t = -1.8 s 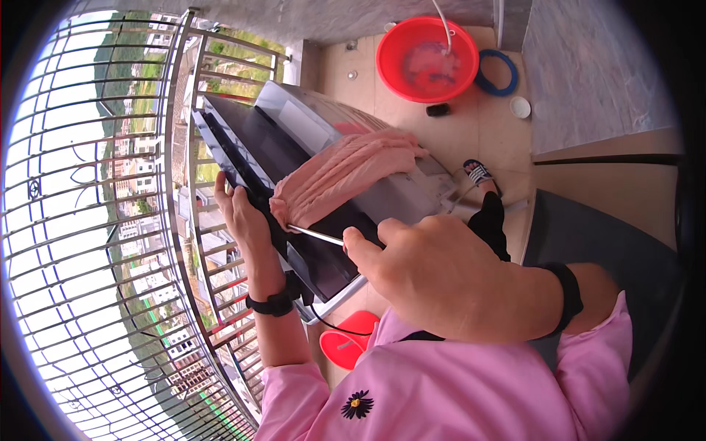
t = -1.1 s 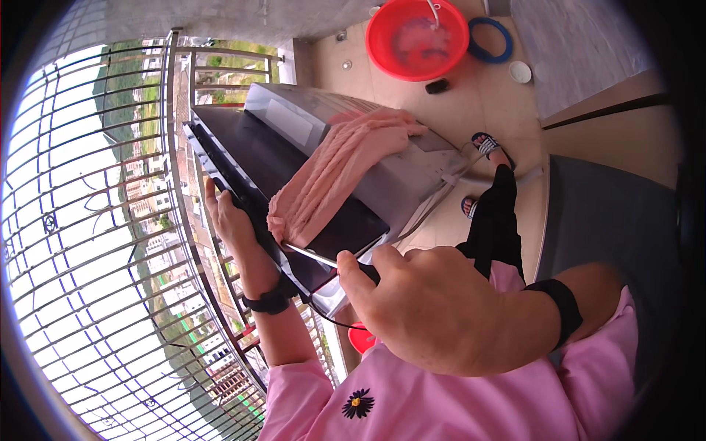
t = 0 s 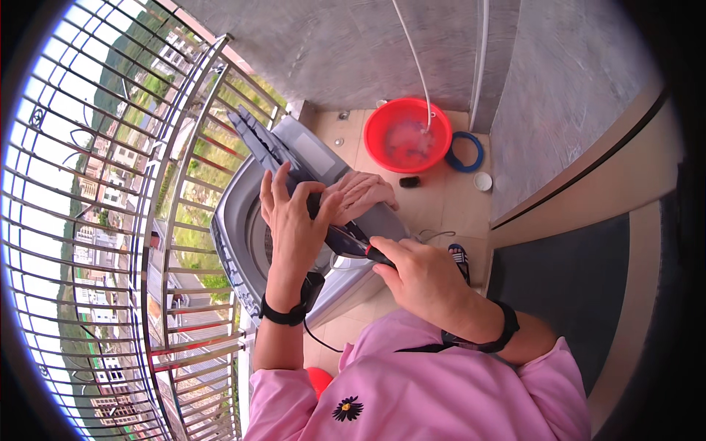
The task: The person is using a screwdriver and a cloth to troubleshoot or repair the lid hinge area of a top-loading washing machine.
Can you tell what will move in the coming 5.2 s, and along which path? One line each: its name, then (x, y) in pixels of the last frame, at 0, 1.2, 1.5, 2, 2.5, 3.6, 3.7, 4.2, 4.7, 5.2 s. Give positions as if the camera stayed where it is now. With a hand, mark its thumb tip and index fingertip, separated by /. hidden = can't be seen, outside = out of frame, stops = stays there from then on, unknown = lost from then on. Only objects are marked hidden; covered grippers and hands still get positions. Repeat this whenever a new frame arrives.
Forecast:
pink cloth: (359, 195) (402, 327) (366, 416) (298, 353) (297, 279) (257, 194) (257, 192) (284, 190) (295, 162) (291, 173)
screwdriver with black and red handle: (370, 250) (507, 257) (432, 323) (323, 291) (400, 179) (293, 226) (294, 221) (308, 210) (287, 177) (284, 186)
dark folding washing machine lid: (296, 182) (320, 155) stops
left hand: (330, 200)/(312, 184) (414, 358)/(418, 352) (356, 397)/(362, 394) (283, 361)/(300, 352) (335, 267)/(342, 260) (248, 185)/(252, 168) (247, 186)/(252, 167) (273, 208)/(276, 197) (291, 167)/(296, 169) (289, 171)/(294, 173)
right hand: (374, 269)/(377, 242) (474, 307)/(499, 247) (427, 359)/(419, 352) (319, 340)/(305, 311) (375, 203)/(394, 180) (303, 250)/(297, 217) (300, 244)/(296, 214) (308, 230)/(310, 203) (288, 186)/(290, 167) (286, 198)/(288, 180)

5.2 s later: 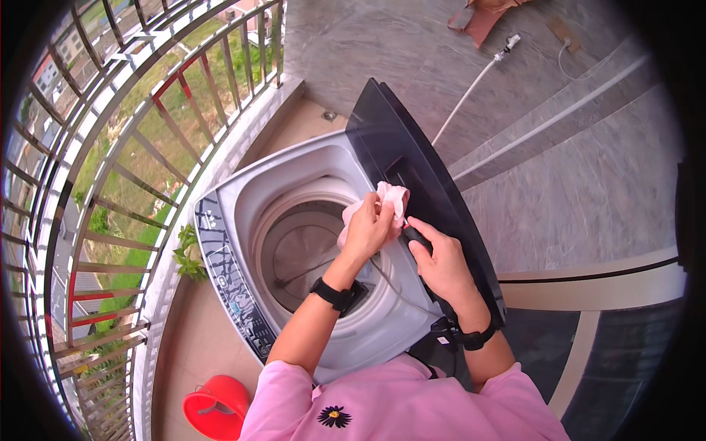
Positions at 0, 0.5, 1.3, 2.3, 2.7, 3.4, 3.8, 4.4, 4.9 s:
pink cloth: (386, 204) (395, 196) (393, 221) (377, 263) (410, 241) (373, 222) (389, 225) (415, 218) (393, 229)
screwdriver with black and red handle: (409, 229) (417, 220) (430, 255) (435, 296) (525, 263) (497, 255) (506, 254) (463, 289) (436, 256)
left hand: (394, 205)/(381, 202) (399, 193)/(385, 192) (416, 236)/(407, 232) (375, 224)/(387, 230) (419, 215)/(419, 204) (399, 211)/(394, 205) (424, 226)/(418, 221) (418, 238)/(416, 209) (409, 242)/(404, 226)
right hand: (414, 247)/(413, 224) (415, 237)/(417, 217) (430, 274)/(436, 250) (444, 313)/(439, 292) (487, 300)/(522, 254) (476, 304)/(483, 268) (481, 298)/(490, 263) (461, 311)/(469, 281) (431, 277)/(438, 250)

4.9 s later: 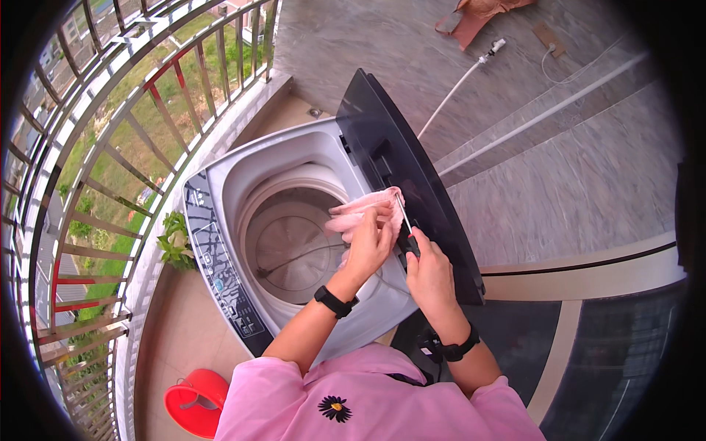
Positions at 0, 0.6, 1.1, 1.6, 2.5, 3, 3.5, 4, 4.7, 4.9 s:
pink cloth: (370, 212) (367, 212) (394, 206) (397, 207) (353, 242) (360, 262) (388, 279) (347, 259) (385, 231) (382, 240)
screwdriver with black and red handle: (411, 236) (406, 218) (402, 198) (405, 202) (408, 209) (425, 238) (425, 280) (432, 286) (472, 258) (497, 251)
left hand: (385, 224)/(380, 209) (391, 224)/(381, 198) (400, 229)/(393, 193) (404, 226)/(393, 193) (408, 238)/(406, 215) (416, 258)/(421, 239) (396, 273)/(388, 266) (349, 249)/(339, 250) (390, 225)/(389, 215) (399, 230)/(396, 223)
right hand: (407, 257)/(414, 231) (403, 235)/(410, 212) (412, 222)/(413, 209) (407, 227)/(411, 208) (414, 234)/(417, 220) (430, 260)/(434, 250) (429, 297)/(430, 272) (433, 305)/(433, 281) (464, 282)/(478, 260) (482, 275)/(501, 257)

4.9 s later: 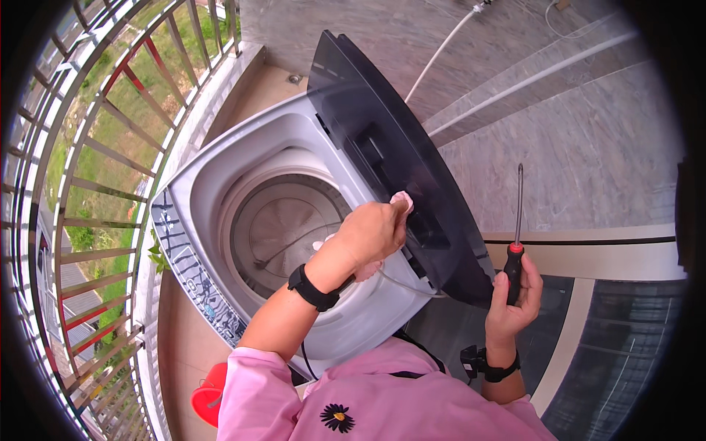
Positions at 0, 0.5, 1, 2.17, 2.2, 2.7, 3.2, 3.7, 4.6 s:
pink cloth: (381, 237) (328, 217) (385, 231) (391, 240) (392, 238) (350, 275) (370, 265) (380, 233) (344, 185)
screwdriver with black and red handle: (515, 249) (505, 241) (503, 236) (494, 240) (494, 240) (494, 235) (499, 224) (490, 228) (489, 229)
left hand: (400, 224)/(395, 214) (395, 230)/(395, 218) (389, 241)/(396, 220) (402, 250)/(414, 231) (399, 247)/(415, 228) (352, 263)/(351, 243) (379, 228)/(372, 210) (396, 192)/(388, 190) (366, 154)/(359, 137)
right hand: (498, 277)/(520, 258) (494, 271)/(515, 251) (477, 270)/(511, 241) (477, 271)/(502, 250) (477, 269)/(501, 249) (481, 263)/(503, 244) (486, 252)/(503, 227) (479, 256)/(495, 232) (481, 258)/(497, 234)

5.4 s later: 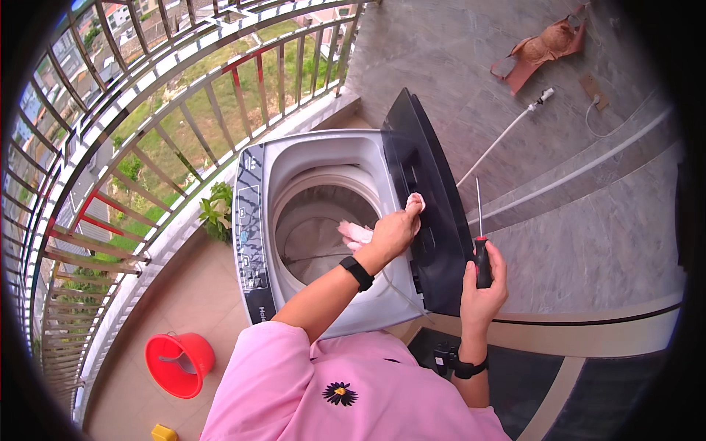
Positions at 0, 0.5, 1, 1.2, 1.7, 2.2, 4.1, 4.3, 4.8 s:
pink cloth: (364, 232) (370, 292) (271, 312) (236, 308) (205, 284) (260, 308) (386, 311) (365, 300) (346, 272)
screwdriver with black and red handle: (481, 240) (472, 238) (516, 261) (494, 289) (432, 314) (428, 278) (553, 314) (558, 311) (495, 360)
dark folding washing machine lid: (428, 202) (429, 206) (431, 213) (428, 214) (421, 208) (421, 204) (474, 198) (479, 195) (485, 182)
left hand: (415, 222)/(417, 211) (382, 278)/(384, 270) (241, 290)/(244, 260) (196, 294)/(185, 256) (205, 283)/(198, 244) (286, 295)/(288, 279) (432, 282)/(438, 260) (393, 276)/(385, 269) (354, 257)/(341, 259)
right hand: (472, 265)/(487, 246) (465, 264)/(479, 244) (492, 280)/(520, 258) (472, 306)/(494, 285) (414, 327)/(442, 313) (422, 290)/(432, 285) (525, 292)/(528, 293) (537, 289)/(543, 285) (482, 349)/(478, 356)

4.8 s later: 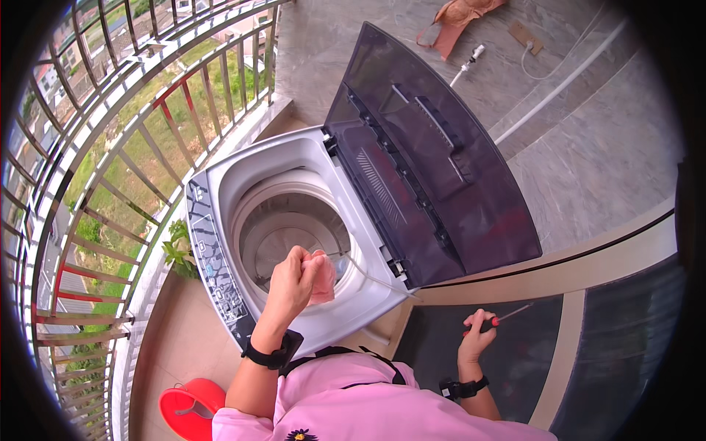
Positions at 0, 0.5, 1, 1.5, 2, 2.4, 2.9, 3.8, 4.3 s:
pink cloth: (319, 278) (333, 234) (407, 250) (384, 158) (336, 121) (336, 126) (336, 130) (338, 134) (334, 127)
screwdriver with black and red handle: (494, 321) (411, 295) (425, 310) (407, 153) (363, 99) (377, 113) (373, 111) (389, 141) (344, 134)
left hand: (322, 261)/(310, 266) (343, 193)/(324, 190) (390, 330)/(394, 318) (378, 194)/(366, 150) (357, 146)/(347, 112) (363, 154)/(362, 120) (368, 156)/(368, 119) (365, 177)/(373, 141) (333, 142)/(337, 136)
right hand: (478, 313)/(476, 322) (409, 320)/(417, 302) (404, 307)/(414, 287) (406, 185)/(419, 154) (361, 108)/(369, 100) (376, 121)/(382, 113) (377, 118)/(382, 109) (394, 153)/(401, 143) (350, 156)/(357, 133)

